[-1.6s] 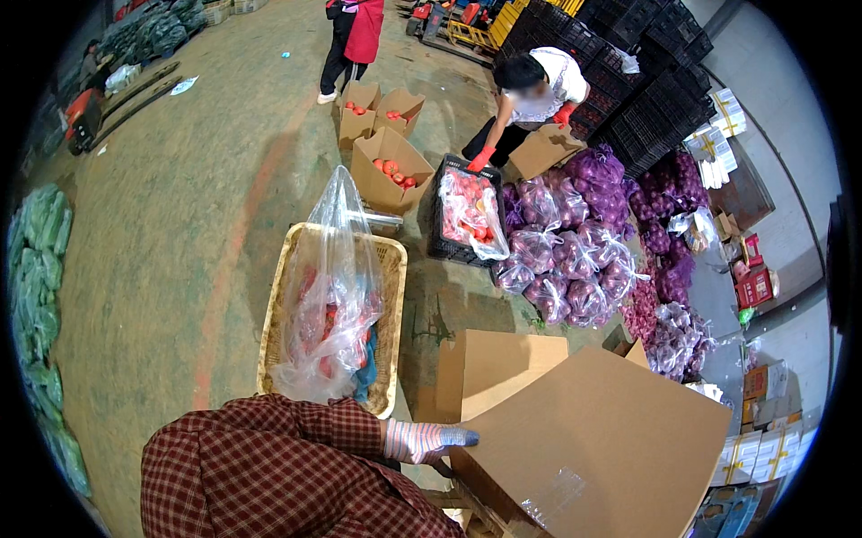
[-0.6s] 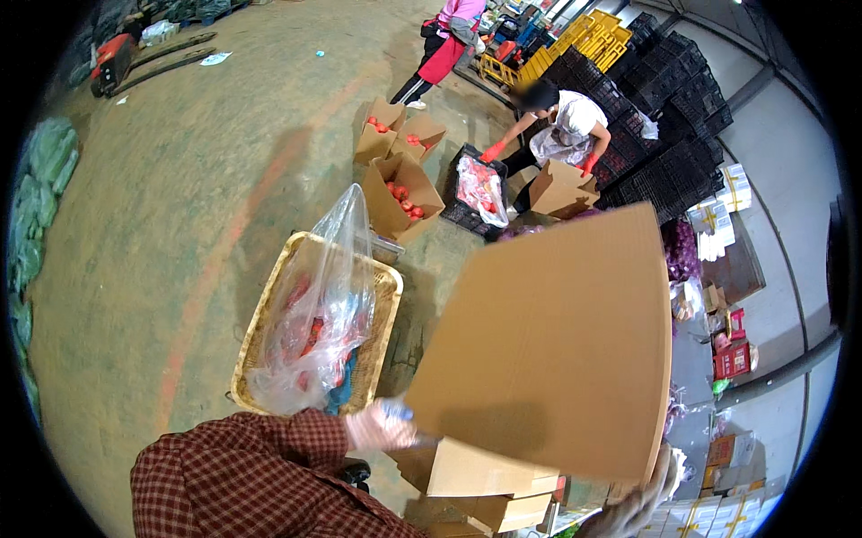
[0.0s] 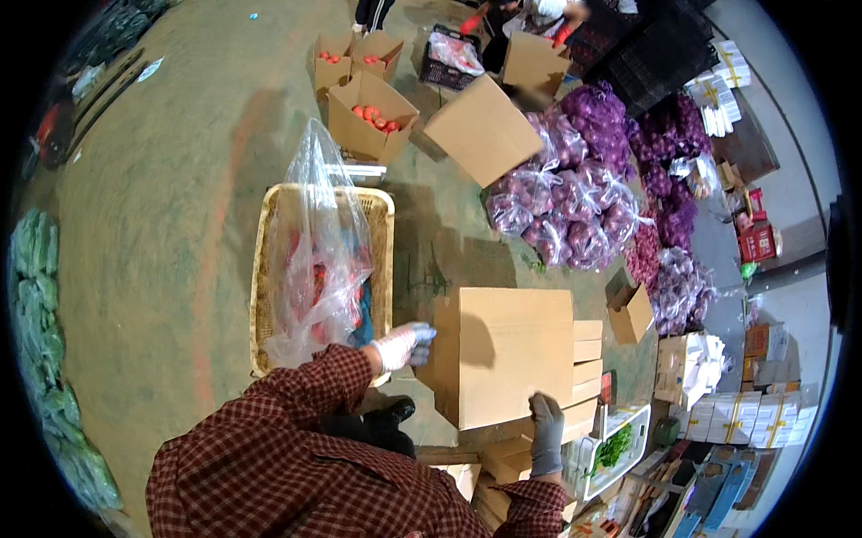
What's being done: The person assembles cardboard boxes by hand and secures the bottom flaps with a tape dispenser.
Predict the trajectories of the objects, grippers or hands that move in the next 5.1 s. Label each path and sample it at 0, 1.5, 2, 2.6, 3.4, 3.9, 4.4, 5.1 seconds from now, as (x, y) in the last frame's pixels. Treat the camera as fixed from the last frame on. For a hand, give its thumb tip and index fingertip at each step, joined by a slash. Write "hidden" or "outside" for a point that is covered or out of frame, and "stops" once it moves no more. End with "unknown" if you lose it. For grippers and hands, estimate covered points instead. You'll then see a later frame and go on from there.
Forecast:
brown cardboard box: (509, 356) (510, 296) (521, 284) (535, 287) (541, 287) stops
left hand: (435, 330)/(434, 326) (441, 294)/(459, 312) unknown
right hand: (534, 399)/(531, 400) (572, 349)/(577, 344) (586, 339)/(594, 332) (586, 357)/(590, 352) (595, 357)/(593, 356) (598, 352)/(596, 351) (591, 358)/(594, 351) (588, 366)/(595, 350)

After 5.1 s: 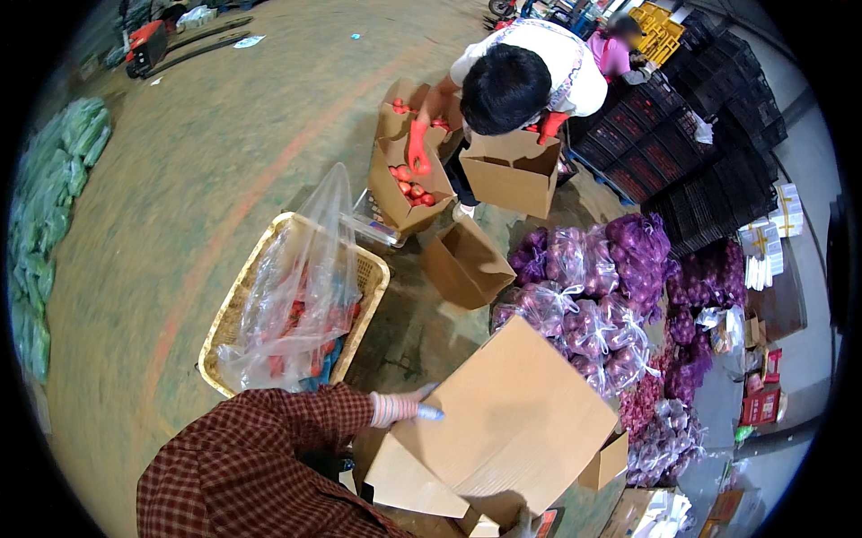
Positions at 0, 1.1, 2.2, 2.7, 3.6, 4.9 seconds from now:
brown cardboard box: (509, 417) (533, 274) hidden hidden hidden hidden
brown cardboard box: (411, 482) (411, 482) (425, 452) (482, 350) (496, 306) (496, 306)
brown cardboard box: hidden (373, 434) hidden (429, 309) (456, 339) (456, 339)
left hand: (449, 416)/(443, 384) (369, 401)/(367, 409) (376, 394)/(368, 393) (427, 313)/(424, 316) (386, 436)/(383, 436) (317, 528)/(312, 524)
right hand: (510, 518)/(527, 504) (417, 520)/(412, 517) (393, 448)/(384, 441) (461, 393)/(455, 382) (345, 495)/(341, 493) (219, 519)/(216, 513)

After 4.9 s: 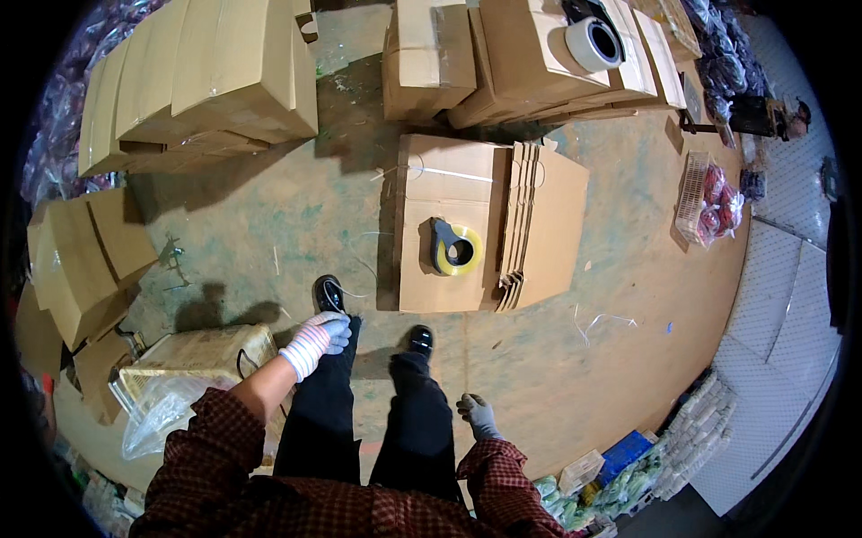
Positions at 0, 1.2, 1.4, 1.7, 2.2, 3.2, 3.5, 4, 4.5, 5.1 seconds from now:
grey tape dispenser with yellowish tape roll: (455, 249) (452, 247) (472, 246) (483, 249) stops
folding cardboard box with torn flap: (556, 226) (556, 226) (556, 226) (551, 226) (574, 242) (472, 209) (394, 239) (372, 253) (382, 260) (380, 260)
flattened cardboard box: (531, 223) (531, 223) (531, 223) (531, 223) (557, 233) (364, 244) (293, 308) (355, 256) (363, 298) (362, 301)
left hand: (345, 321)/(350, 321) (438, 255)/(414, 245) (459, 253)/(435, 242) (471, 272)/(460, 271) (499, 290)/(501, 268) (437, 317)/(436, 297) (371, 330)/(361, 318) (363, 310)/(351, 312) (374, 298)/(363, 292) (369, 296)/(361, 295)
right hand: (464, 395)/(461, 395) (529, 298)/(517, 304) (528, 291)/(520, 289) (534, 291)/(527, 289) (592, 307)/(586, 295) (603, 272)/(570, 265) (554, 193)/(527, 217) (394, 232)/(374, 217) (387, 269)/(384, 225) (379, 277)/(380, 223)

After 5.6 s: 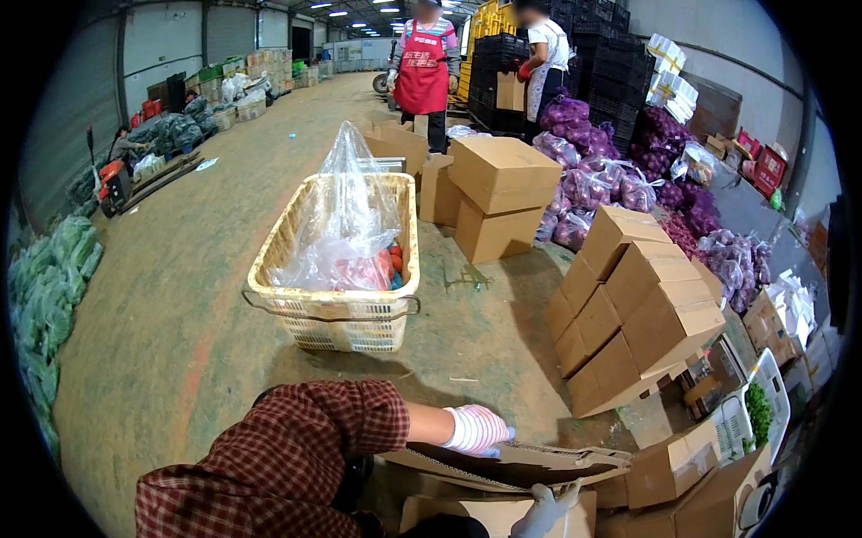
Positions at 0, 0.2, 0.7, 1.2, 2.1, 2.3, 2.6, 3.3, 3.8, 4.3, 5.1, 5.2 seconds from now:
folding cardboard box with torn flap: (519, 469) (516, 480) (513, 494) (505, 485) (532, 427) (534, 423) (542, 430) (542, 430) (525, 420) (526, 428) (542, 409) (543, 409)
flattened cardboard box: (465, 456) (468, 466) (473, 475) (495, 417) (432, 369) (433, 363) (434, 349) (398, 327) stops
left hand: (498, 454)/(498, 439) (491, 467)/(492, 454) (496, 474)/(495, 463) (476, 426)/(469, 408) (473, 357)/(471, 331) (436, 343)/(438, 326) (398, 320)/(397, 309) (474, 383)/(451, 366) (465, 395)/(451, 387) (477, 396)/(458, 397) (501, 377)/(496, 355) (524, 388)/(509, 358)
right hand: (540, 487)/(578, 474) (534, 502)/(572, 486) (512, 510)/(513, 506) outside/(548, 526) (605, 486)/(613, 473) (608, 476)/(612, 464) (615, 475)/(618, 462) (618, 468)/(613, 473) (604, 486)/(606, 486) (602, 486)/(604, 490) (553, 462)/(565, 465) (550, 463)/(562, 470)

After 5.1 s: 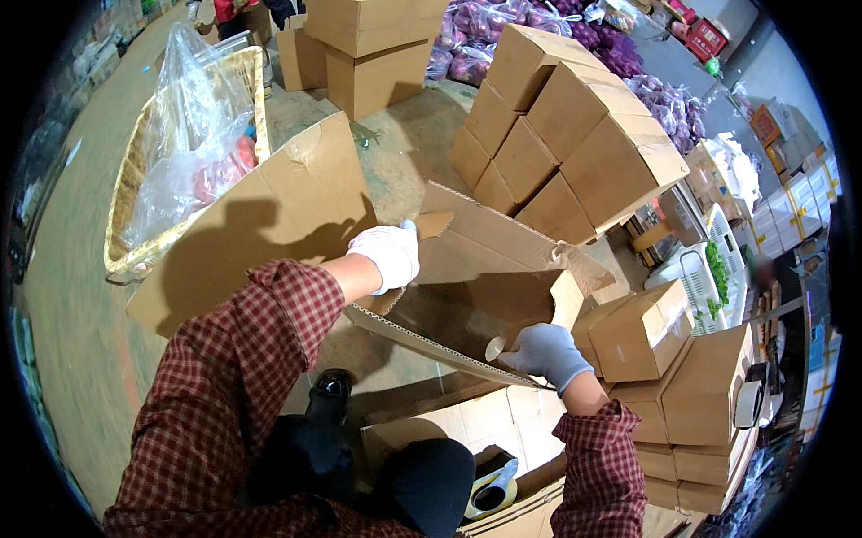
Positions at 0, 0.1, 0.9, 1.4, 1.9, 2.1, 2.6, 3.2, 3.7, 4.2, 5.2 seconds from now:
folding cardboard box with torn flap: (478, 293) (478, 293) (486, 293) (479, 294) (468, 298) (473, 291) (474, 285) (456, 293) (472, 296) (470, 295) (453, 292)
left hand: (411, 263)/(397, 232) (444, 277)/(414, 234) (449, 335)/(445, 299) (379, 320)/(407, 293) (398, 320)/(368, 266) (405, 308)/(372, 251) (465, 360)/(477, 309) (459, 361)/(476, 315) (454, 302)/(461, 259) (458, 299)/(460, 264) (382, 227)/(411, 234)
right hand: (509, 359)/(524, 356) (507, 359)/(523, 361) (620, 358)/(575, 348) (560, 392)/(542, 354) (568, 374)/(576, 359) (563, 361)/(579, 355) (550, 351)/(580, 335) (537, 276)/(537, 256) (491, 325)/(524, 291) (544, 335)/(578, 313) (547, 336)/(552, 308)

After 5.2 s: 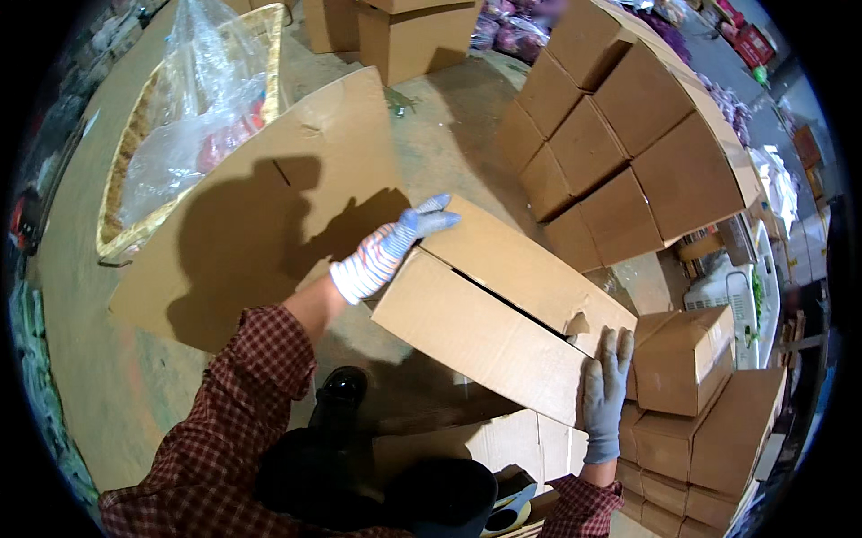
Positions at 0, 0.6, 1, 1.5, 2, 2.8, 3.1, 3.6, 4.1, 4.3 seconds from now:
grey tape dispenser with yellowish tape roll: (509, 512) (509, 512) (509, 512) (509, 507) (509, 503) (611, 424) (601, 407) (528, 316) (519, 297) (517, 298)
folding cardboard box with torn flap: (501, 305) (466, 333) (492, 338) (504, 333) (508, 333) (484, 319) (481, 318) (458, 311) stops
left hand: (420, 218)/(456, 227) (386, 298)/(391, 263) (490, 352)/(517, 325) (490, 348)/(516, 325) (482, 337)/(514, 263) (494, 338)/(514, 265) (441, 339)/(497, 279) (443, 341)/(502, 280) (505, 257)/(506, 257) (545, 218)/(536, 274)
right hand: (599, 364)/(609, 331) (564, 370)/(571, 336) (554, 371)/(563, 340) (566, 378)/(584, 351) (468, 496)/(492, 513) (608, 480)/(602, 456) (601, 461)/(592, 441) (560, 385)/(540, 380) (561, 357)/(536, 356) (556, 363)/(535, 360)

